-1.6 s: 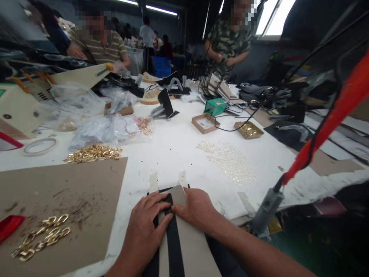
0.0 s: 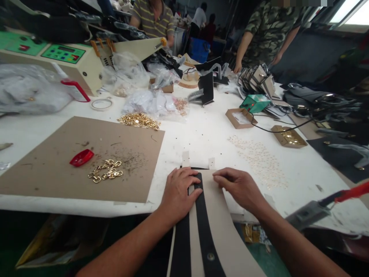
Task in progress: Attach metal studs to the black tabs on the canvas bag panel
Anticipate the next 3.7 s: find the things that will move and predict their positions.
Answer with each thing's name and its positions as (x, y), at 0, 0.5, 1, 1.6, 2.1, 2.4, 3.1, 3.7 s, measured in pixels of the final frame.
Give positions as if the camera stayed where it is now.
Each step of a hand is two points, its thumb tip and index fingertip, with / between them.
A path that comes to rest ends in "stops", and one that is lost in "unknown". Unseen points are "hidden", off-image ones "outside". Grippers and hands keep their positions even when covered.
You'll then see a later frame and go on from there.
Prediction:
right hand: (216, 177)/(214, 179) (201, 183)/(199, 187) (201, 183)/(202, 187) (201, 184)/(203, 188) (201, 184)/(203, 188) (202, 185)/(202, 189) (238, 196)/(237, 195) (286, 214)/(286, 214)

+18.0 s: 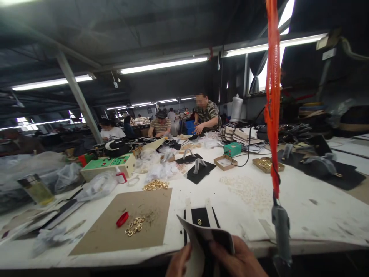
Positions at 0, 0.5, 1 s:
beige canvas bag panel with black straps: (205, 250) outside (201, 255)
right hand: (212, 242)/(204, 243) (209, 263)/(207, 266) (204, 216)/(201, 216)

